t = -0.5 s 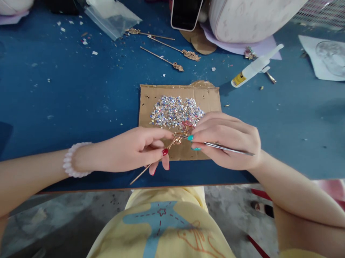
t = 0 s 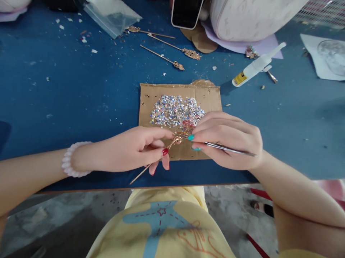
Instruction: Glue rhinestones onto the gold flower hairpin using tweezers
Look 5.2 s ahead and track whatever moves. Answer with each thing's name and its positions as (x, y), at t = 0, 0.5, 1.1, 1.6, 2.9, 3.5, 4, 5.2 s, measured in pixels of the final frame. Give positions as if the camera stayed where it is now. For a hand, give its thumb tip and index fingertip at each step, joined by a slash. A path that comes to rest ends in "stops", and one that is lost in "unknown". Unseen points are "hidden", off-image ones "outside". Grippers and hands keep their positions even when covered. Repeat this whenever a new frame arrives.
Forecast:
gold hairpin with pink flower: (165, 149) (165, 149) (165, 149) (165, 149) (160, 148) (158, 147) stops
metal tweezers: (218, 146) (220, 147) (223, 144) (220, 144) (242, 77) (231, 78) (236, 80) (234, 83)
left hand: (167, 154)/(179, 146) (168, 154)/(180, 145) (167, 154)/(181, 143) (167, 155)/(181, 143) (164, 148)/(170, 151) (162, 148)/(169, 148) stops
right hand: (192, 143)/(193, 148) (195, 144)/(194, 150) (196, 142)/(196, 147) (194, 139)/(193, 144) (231, 68)/(226, 83) (217, 76)/(220, 83) (221, 82)/(226, 86) (216, 87)/(219, 88)

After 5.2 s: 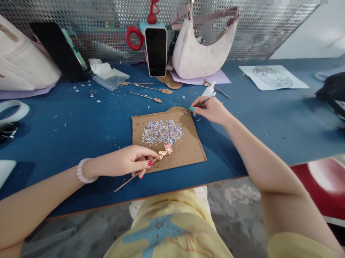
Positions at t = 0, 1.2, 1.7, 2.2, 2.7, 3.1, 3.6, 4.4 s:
metal tweezers: (199, 105) (195, 110) (194, 110) (194, 110) (190, 106) (192, 105) (189, 102) (192, 101)
right hand: (188, 110)/(191, 110) (188, 113)/(191, 115) (189, 111)/(188, 112) (188, 112)/(188, 113) (180, 108)/(187, 115) (182, 106)/(188, 114) (177, 102)/(186, 111) (180, 98)/(187, 110)

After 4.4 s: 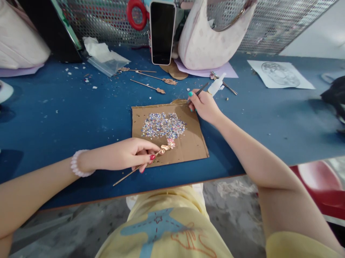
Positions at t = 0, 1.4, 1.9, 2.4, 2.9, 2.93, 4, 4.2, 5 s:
metal tweezers: (197, 94) (195, 93) (198, 93) (211, 88) (209, 91) (209, 91) (209, 92) (207, 93) (213, 89)
right hand: (186, 89)/(191, 103) (184, 88)/(190, 104) (188, 87)/(190, 103) (206, 82)/(199, 99) (203, 80)/(197, 101) (203, 81)/(196, 101) (197, 87)/(200, 101) (198, 87)/(200, 101) (201, 86)/(201, 101)

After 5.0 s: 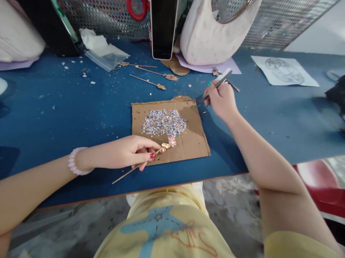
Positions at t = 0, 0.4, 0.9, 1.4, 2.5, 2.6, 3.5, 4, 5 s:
gold hairpin with pink flower: (152, 156) (151, 156) (152, 153) (154, 162) (142, 119) (142, 120) (142, 114) stops
metal tweezers: (216, 86) (209, 93) (200, 107) (196, 112) (182, 127) (184, 125) (165, 127) (164, 131) (164, 131)
left hand: (155, 156)/(162, 154) (155, 157)/(164, 154) (156, 154)/(159, 153) (156, 166)/(159, 161) (146, 119)/(148, 115) (147, 122)/(151, 114) (143, 117)/(152, 104) (144, 118)/(154, 105) (144, 119)/(154, 105)
right hand: (203, 83)/(203, 98) (196, 90)/(194, 100) (185, 110)/(187, 106) (179, 116)/(181, 116) (170, 133)/(171, 132) (171, 132)/(172, 131) (155, 134)/(156, 133) (153, 135)/(155, 136) (152, 136)/(155, 137)

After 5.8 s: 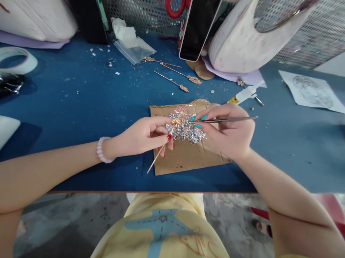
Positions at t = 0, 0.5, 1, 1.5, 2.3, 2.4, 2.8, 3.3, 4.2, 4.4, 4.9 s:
gold hairpin with pink flower: (168, 137) (165, 129) (165, 130) (165, 132) (164, 131) (164, 131) (165, 130) (165, 133) (163, 132) (163, 131) (162, 126)
metal tweezers: (222, 120) (208, 125) (197, 135) (205, 131) (205, 121) (206, 118) (203, 117) (201, 123) (202, 122) (202, 122) (210, 122)
left hand: (170, 140)/(183, 132) (167, 130)/(178, 121) (168, 131)/(177, 122) (171, 135)/(178, 125) (173, 138)/(175, 124) (173, 139)/(174, 125) (172, 138)/(176, 123) (175, 140)/(177, 126) (173, 139)/(176, 124) (174, 140)/(178, 124) (176, 134)/(173, 129)
right hand: (196, 121)/(202, 122) (188, 129)/(191, 129) (182, 138)/(184, 142) (185, 133)/(187, 136) (184, 127)/(191, 126) (185, 125)/(194, 121) (191, 122)/(195, 120) (183, 135)/(192, 128) (189, 127)/(193, 126) (189, 127)/(194, 125) (192, 130)/(198, 126)

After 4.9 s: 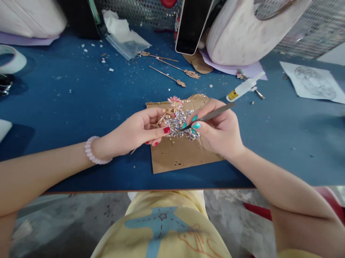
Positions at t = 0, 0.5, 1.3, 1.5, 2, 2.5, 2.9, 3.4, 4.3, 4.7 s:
metal tweezers: (208, 117) (202, 122) (211, 131) (208, 132) (206, 132) (204, 135) (211, 126) (193, 137) stops
left hand: (173, 131)/(170, 126) (169, 136)/(173, 122) (166, 138)/(174, 123) (168, 137)/(174, 120) (170, 138)/(171, 123) (170, 139)/(172, 126) (168, 135)/(172, 120) (163, 123)/(167, 119) (162, 116)/(170, 112) (164, 118)/(169, 117)
right hand: (189, 126)/(196, 121) (181, 130)/(191, 127) (184, 135)/(191, 135) (182, 139)/(189, 135) (180, 142)/(187, 137) (179, 143)/(186, 141) (186, 132)/(191, 130) (177, 143)/(181, 143) stops

